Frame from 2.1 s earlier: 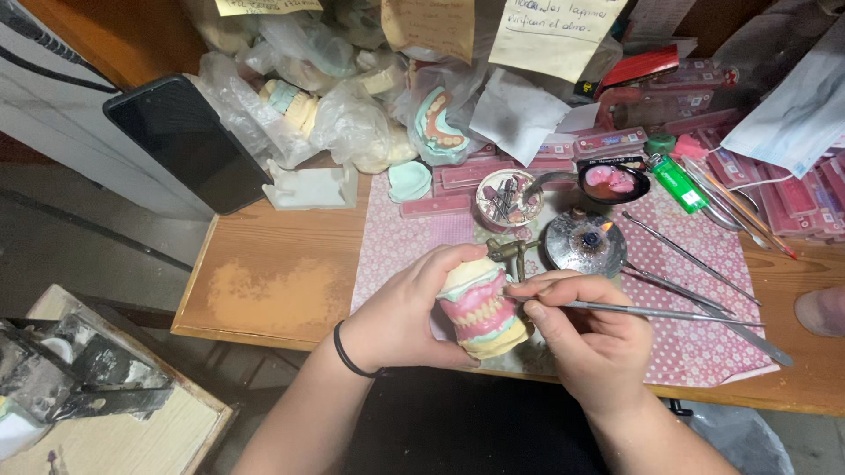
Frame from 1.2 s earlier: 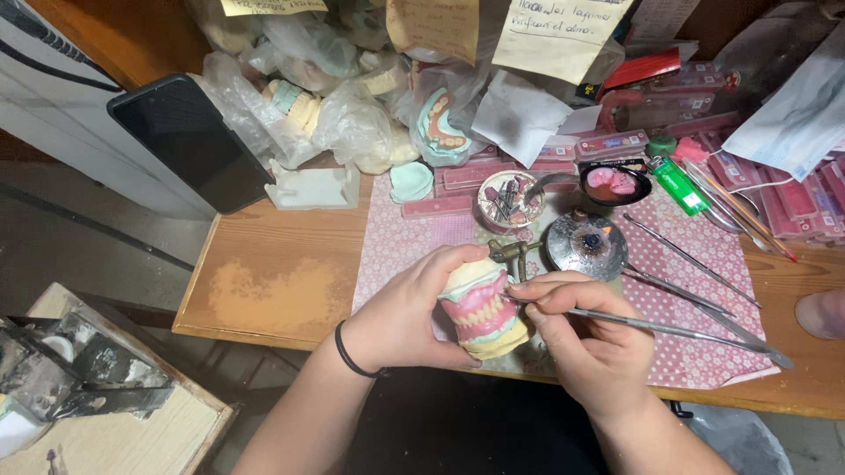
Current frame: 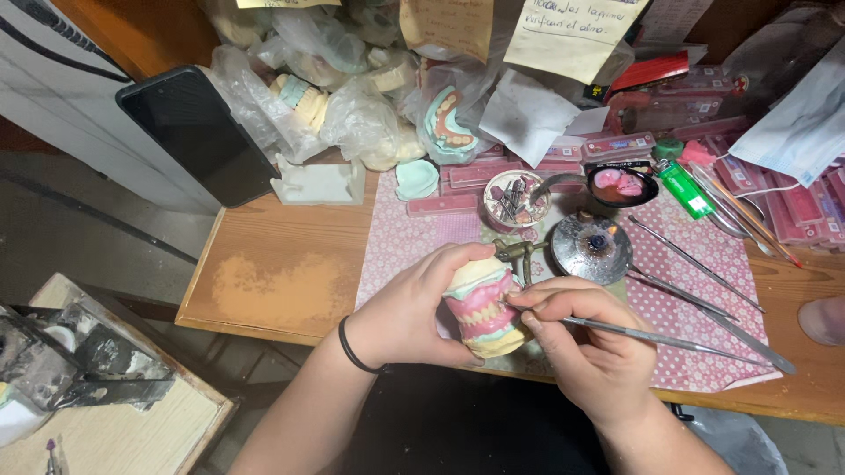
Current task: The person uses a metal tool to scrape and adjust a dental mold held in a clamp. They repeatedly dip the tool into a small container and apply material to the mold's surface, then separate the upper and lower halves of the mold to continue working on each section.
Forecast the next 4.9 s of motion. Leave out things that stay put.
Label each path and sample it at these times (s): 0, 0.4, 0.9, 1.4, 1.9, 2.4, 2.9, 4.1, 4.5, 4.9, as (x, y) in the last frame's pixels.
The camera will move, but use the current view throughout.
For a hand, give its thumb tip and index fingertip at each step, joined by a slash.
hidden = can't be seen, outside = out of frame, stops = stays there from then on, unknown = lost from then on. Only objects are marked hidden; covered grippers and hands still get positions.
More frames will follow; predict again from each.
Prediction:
metal wax carver with spoon end: (639, 335) (642, 328) (640, 332) (636, 357) (639, 355) (643, 348) (642, 331) (641, 322) (640, 321) (648, 305)
right hand: (530, 313)/(540, 315) (532, 313)/(543, 316) (535, 321)/(541, 319) (538, 320)/(537, 325) (538, 317)/(539, 324) (536, 314)/(541, 320) (537, 310)/(546, 311) (538, 310)/(546, 313) (535, 313)/(543, 315) (545, 309)/(559, 306)

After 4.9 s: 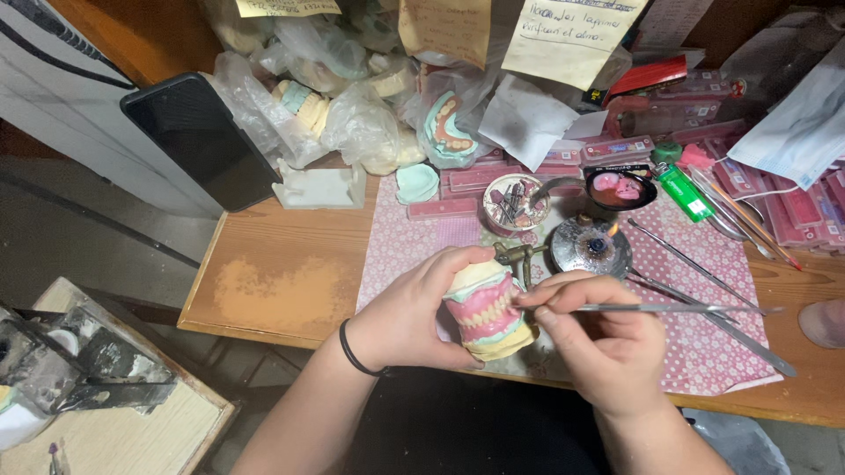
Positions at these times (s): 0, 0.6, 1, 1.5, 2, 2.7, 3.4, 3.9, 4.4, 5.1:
dental mold with pink wax dentures on articulator: (486, 311) (488, 311) (490, 311) (488, 311) (489, 311) (493, 311) (495, 311) (495, 311) (498, 315) (519, 306)
metal wax carver with spoon end: (647, 307) (641, 299) (646, 300) (646, 306) (655, 298) (781, 166) outside (740, 233) (711, 262) (716, 260)
small plastic alcohol torch bottle: (824, 323) (824, 323) (824, 323) (824, 323) (824, 323) (824, 323) (824, 323) (824, 323) (824, 323) outside
left hand: (472, 361)/(487, 254) (477, 364)/(486, 254) (480, 363)/(487, 255) (474, 361)/(487, 252) (476, 363)/(487, 254) (475, 365)/(492, 257) (475, 363)/(490, 257) (480, 363)/(491, 255) (484, 365)/(495, 258) (492, 321)/(513, 236)
right hand: (544, 312)/(558, 309) (541, 303)/(553, 300) (549, 298)/(558, 300) (546, 300)/(553, 301) (555, 300)/(566, 303) (682, 194)/(696, 187) (777, 179)/(831, 182) (756, 267)/(759, 259) (732, 281)/(727, 261) (839, 316)/outside

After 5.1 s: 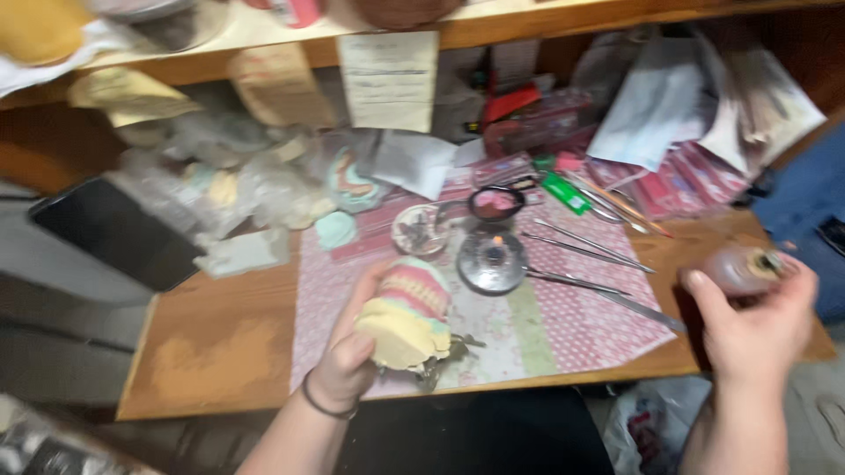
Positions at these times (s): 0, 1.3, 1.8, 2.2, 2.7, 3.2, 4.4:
dental mold with pink wax dentures on articulator: (407, 319) (380, 317) (380, 318) (377, 319) (376, 321) (391, 321) (406, 321)
small plastic alcohol torch bottle: (742, 270) (454, 333) (448, 339) (444, 343) (620, 270) (688, 249) (447, 366)
left hand: (375, 338)/(399, 260) (338, 315)/(384, 268) (336, 310)/(386, 272) (329, 306)/(385, 272) (335, 324)/(385, 273) (398, 380)/(358, 278) (417, 365)/(380, 291)
right hand: (690, 270)/(767, 258) (456, 361)/(474, 303) (453, 366)/(473, 308) (448, 372)/(468, 314) (601, 285)/(657, 253) (679, 259)/(708, 226) (460, 395)/(475, 329)

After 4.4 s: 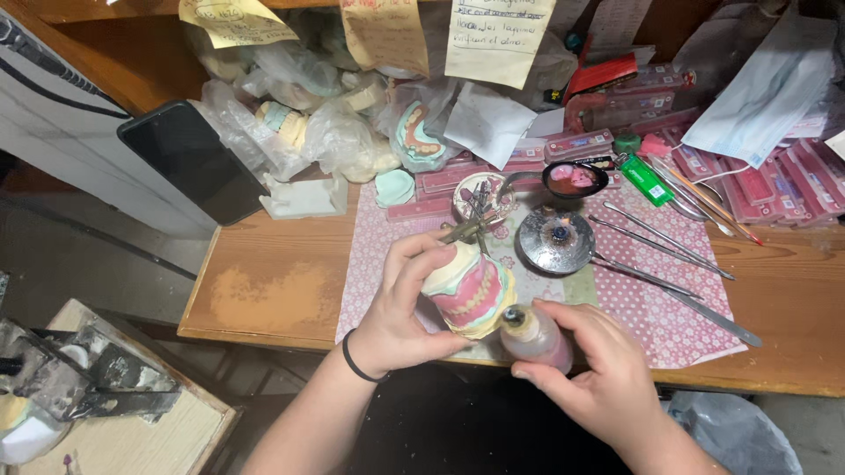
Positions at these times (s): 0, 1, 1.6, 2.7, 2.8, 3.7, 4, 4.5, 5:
dental mold with pink wax dentures on articulator: (470, 289) (486, 302) (469, 290) stops
metal wax carver with spoon end: (668, 240) (668, 240) (668, 240) (657, 219) (681, 223) (594, 267) stops
small plastic alcohol torch bottle: (533, 338) (717, 278) outside (743, 267) stops
left hand: (474, 335)/(450, 254) (482, 345)/(466, 277) (468, 335)/(450, 252) (468, 341)/(448, 246) stops
right hand: (514, 372)/(538, 309) (667, 308)/(703, 276) (813, 287)/outside (700, 257)/(707, 232) (705, 250)/(708, 236) (528, 270)/(540, 266) stops

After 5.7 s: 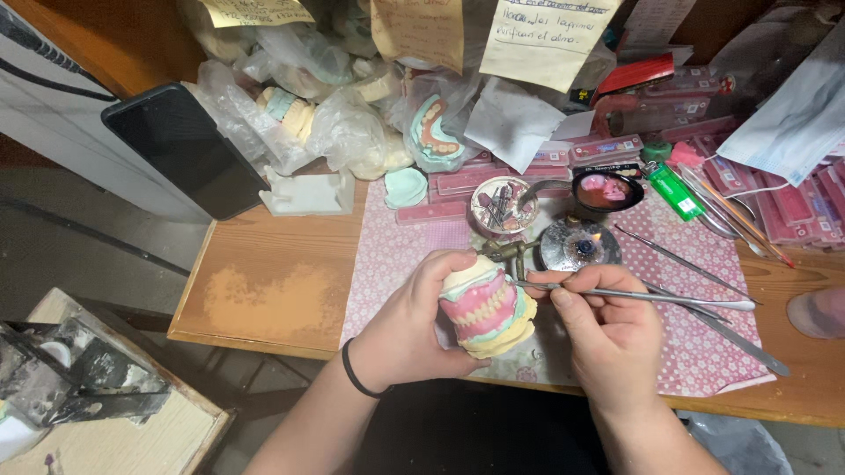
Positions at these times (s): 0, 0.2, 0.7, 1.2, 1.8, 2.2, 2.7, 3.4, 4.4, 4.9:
metal wax carver with spoon end: (632, 296) (632, 298) (631, 298) (636, 303) (632, 296) (631, 300) (630, 310) (629, 311) (618, 337) (618, 330)
right hand: (560, 292)/(574, 287) (559, 295)/(573, 292) (561, 295)/(575, 292) (562, 301)/(576, 298) (567, 300)/(583, 294) (560, 298)/(575, 294) (559, 305)/(571, 304) (558, 310)/(571, 308) (550, 324)/(568, 324) (554, 324)/(571, 323)

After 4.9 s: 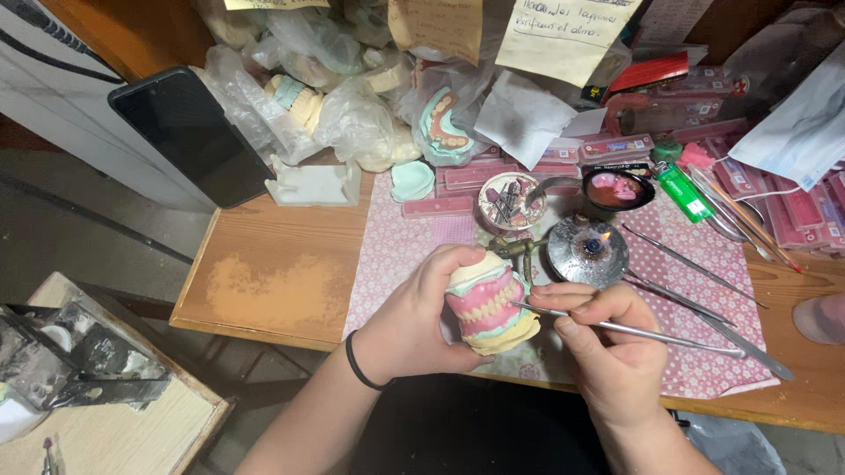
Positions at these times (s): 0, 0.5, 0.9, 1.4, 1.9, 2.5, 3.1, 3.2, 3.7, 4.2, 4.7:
metal wax carver with spoon end: (629, 330) (634, 342) (622, 364) (616, 365) (619, 368) (586, 396) (600, 385) (604, 386) (590, 392) (610, 368) (786, 294)
left hand: (485, 348)/(479, 258) (484, 347)/(480, 256) (484, 346)/(477, 257) (478, 349)/(480, 258) (482, 354)/(478, 256) (478, 350)/(478, 257) (478, 352)/(478, 256) (481, 353)/(479, 256) (480, 353)/(478, 256) (480, 353)/(478, 256) (496, 362)/(478, 254)
right hand: (563, 322)/(581, 322) (564, 328)/(582, 329) (555, 337)/(573, 344) (551, 337)/(572, 346) (553, 340)/(572, 348) (529, 350)/(553, 367) (541, 351)/(559, 360) (542, 354)/(561, 361) (530, 355)/(548, 364) (551, 353)/(570, 355) (690, 263)/(725, 275)

